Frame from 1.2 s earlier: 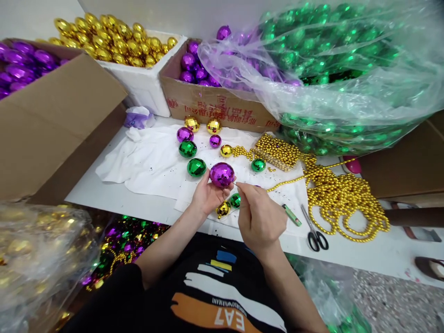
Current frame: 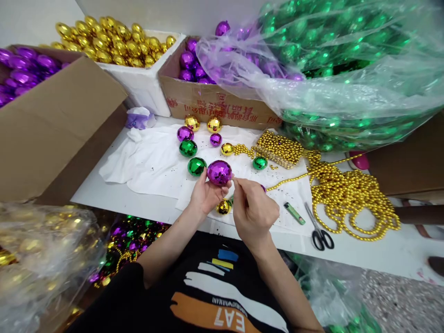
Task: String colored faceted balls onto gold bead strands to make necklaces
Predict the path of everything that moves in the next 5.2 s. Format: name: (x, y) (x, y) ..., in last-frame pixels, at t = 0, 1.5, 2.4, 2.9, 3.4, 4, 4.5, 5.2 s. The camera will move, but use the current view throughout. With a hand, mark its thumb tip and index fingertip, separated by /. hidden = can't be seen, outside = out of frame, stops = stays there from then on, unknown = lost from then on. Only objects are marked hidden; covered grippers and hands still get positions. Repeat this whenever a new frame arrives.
long metal threading needle: (233, 179) (222, 113) (218, 109) (245, 136) (274, 164) (236, 172) (234, 174) (231, 177)
large purple faceted ball: (219, 173) (239, 143) (228, 169) (236, 176) stops
left hand: (207, 168)/(228, 168) (225, 131)/(232, 120) (228, 113)/(230, 119) (241, 136)/(246, 135) (241, 152)/(245, 156) (232, 146)/(233, 146) (221, 149)/(222, 147) (219, 151)/(220, 150)
right hand: (236, 185)/(232, 182) (246, 160)/(250, 163) (243, 157)/(238, 144) (266, 151)/(258, 157) (284, 178)/(275, 177) (249, 192)/(245, 193) (246, 197)/(242, 199) (243, 199)/(240, 202)

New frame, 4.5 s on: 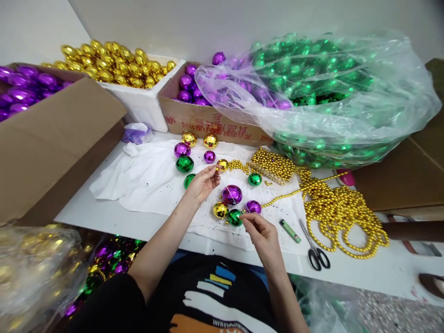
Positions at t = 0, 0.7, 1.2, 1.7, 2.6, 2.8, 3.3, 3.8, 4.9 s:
long metal threading needle: (230, 193) (227, 196) (225, 196) (211, 152) (290, 116) (316, 104) (284, 144) (252, 184) (226, 203)
large purple faceted ball: (232, 195) (232, 195) (232, 195) (232, 195) (231, 203) (214, 197) (239, 199) stops
large green faceted ball: (190, 181) (190, 181) (190, 181) (190, 181) (190, 181) (190, 181) (190, 181) (197, 183) (201, 186)
small gold spacer bead: (219, 167) (215, 170) (216, 173) hidden hidden hidden (222, 186) hidden hidden
left hand: (218, 168)/(219, 167) (215, 170)/(216, 169) (217, 173)/(217, 172) (220, 156)/(214, 153) (246, 188)/(247, 193) (225, 181)/(224, 186) (212, 176)/(211, 169) (208, 187)/(194, 175) (189, 177)/(208, 180)
right hand: (242, 218)/(238, 219) (239, 219)/(236, 222) (235, 217)/(232, 219) (225, 175)/(225, 157) (304, 126)/(295, 135) (298, 157)/(293, 161) (278, 181)/(274, 181) (250, 199)/(248, 200) (249, 218)/(247, 214)

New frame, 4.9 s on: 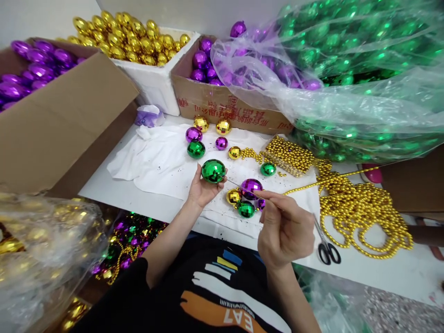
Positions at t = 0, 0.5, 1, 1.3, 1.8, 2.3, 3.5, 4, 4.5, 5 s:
long metal threading needle: (242, 188) (241, 189) (236, 187) (233, 184) (231, 182) (224, 181) (231, 183) (231, 182) (235, 182) (249, 180)
large green faceted ball: (213, 171) (214, 173) (217, 174) (218, 174) (221, 174) (216, 174) (221, 175) (221, 175) (213, 166) (198, 163)
left hand: (201, 162)/(220, 166) (202, 164)/(221, 168) (203, 165)/(222, 168) (204, 165)/(222, 169) (206, 165)/(224, 168) (203, 166)/(220, 166) (205, 166)/(224, 167) (205, 167)/(224, 168) (200, 160)/(208, 160) (211, 173)/(196, 150)
right hand: (266, 204)/(266, 200) (257, 200)/(256, 198) (248, 198)/(244, 197) (236, 192)/(231, 189) (235, 190)/(228, 185) (231, 190)/(224, 188) (236, 191)/(228, 189) (235, 188)/(229, 186) (250, 193)/(247, 191) (286, 188)/(291, 191)

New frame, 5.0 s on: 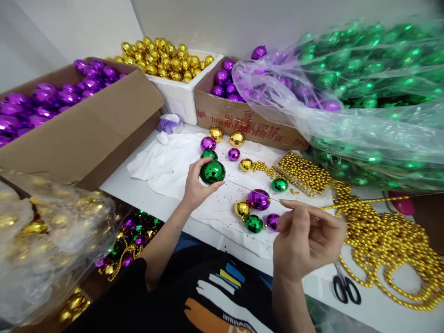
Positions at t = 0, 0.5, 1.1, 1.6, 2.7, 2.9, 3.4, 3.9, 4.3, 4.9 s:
long metal threading needle: (260, 193) (245, 196) (243, 197) (256, 200) (240, 199) (239, 197) (233, 192) stops
large green faceted ball: (212, 172) (219, 181) (225, 188) (212, 176) (216, 180) stops
left hand: (222, 182)/(210, 159) (228, 191)/(219, 170) (231, 197)/(230, 176) (204, 167)/(215, 168) (205, 169)/(223, 174) (206, 170)/(224, 175) (209, 172)/(226, 177) (208, 173)/(225, 177) stops
right hand: (299, 207)/(304, 211) (265, 211)/(266, 208) (252, 209)/(246, 206) (298, 225)/(299, 225) (252, 215)/(254, 214) (249, 211)/(247, 210) (237, 201)/(231, 195) (234, 197)/(228, 192) stops

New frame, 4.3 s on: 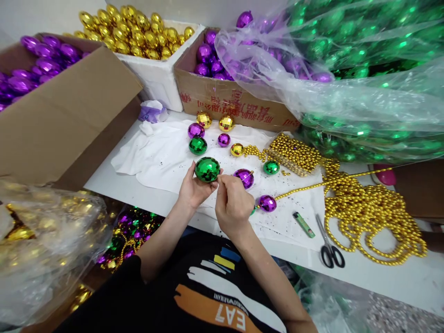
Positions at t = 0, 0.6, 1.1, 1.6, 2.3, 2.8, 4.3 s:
long metal threading needle: (218, 177) (218, 176) (215, 176) (211, 178) (215, 177) (215, 176) (192, 9)
large purple faceted ball: (243, 179) (243, 179) (243, 179) (243, 179) (243, 179) (243, 179) (229, 176)
large green faceted ball: (207, 169) (207, 169) (206, 169) (201, 167) (203, 168) (203, 169) (222, 158)
gold bead strand with three colored balls: (253, 209) (253, 209) (253, 209) (253, 209) (253, 209) (253, 209) (253, 221)
left hand: (195, 161)/(213, 162) (196, 161)/(212, 162) (194, 162)/(211, 162) (188, 159)/(210, 161) (190, 161)/(210, 162) (190, 161)/(212, 163) (195, 29)/(217, 10)
right hand: (224, 182)/(217, 179) (222, 185)/(216, 179) (221, 185)/(214, 179) (219, 185)/(214, 181) (221, 182)/(215, 181) (220, 179)/(215, 183) (225, 124)/(221, 133)

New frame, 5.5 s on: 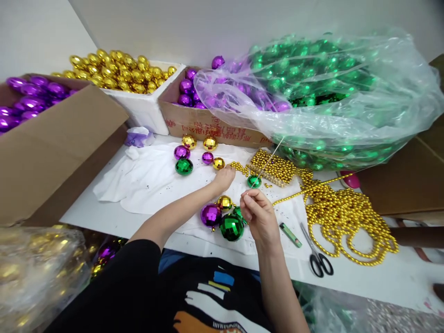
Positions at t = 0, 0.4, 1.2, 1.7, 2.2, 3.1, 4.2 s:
long metal threading needle: (265, 166) (233, 190) (219, 197) (219, 197) (210, 187) (245, 140) (224, 186)
large gold faceted ball: hidden hidden hidden hidden hidden (211, 141) (196, 180)
left hand: (231, 174)/(235, 174) (218, 169)/(219, 165) (203, 171)/(204, 170) (204, 172)/(205, 171) (214, 177)/(216, 177) (216, 140)/(208, 137) (177, 181)/(198, 165)
right hand: (245, 196)/(245, 196) (238, 211)/(236, 210) (233, 218)/(229, 218) (234, 219)/(229, 218) (219, 197)/(218, 193) (243, 171)/(235, 173) (228, 189)/(228, 193)

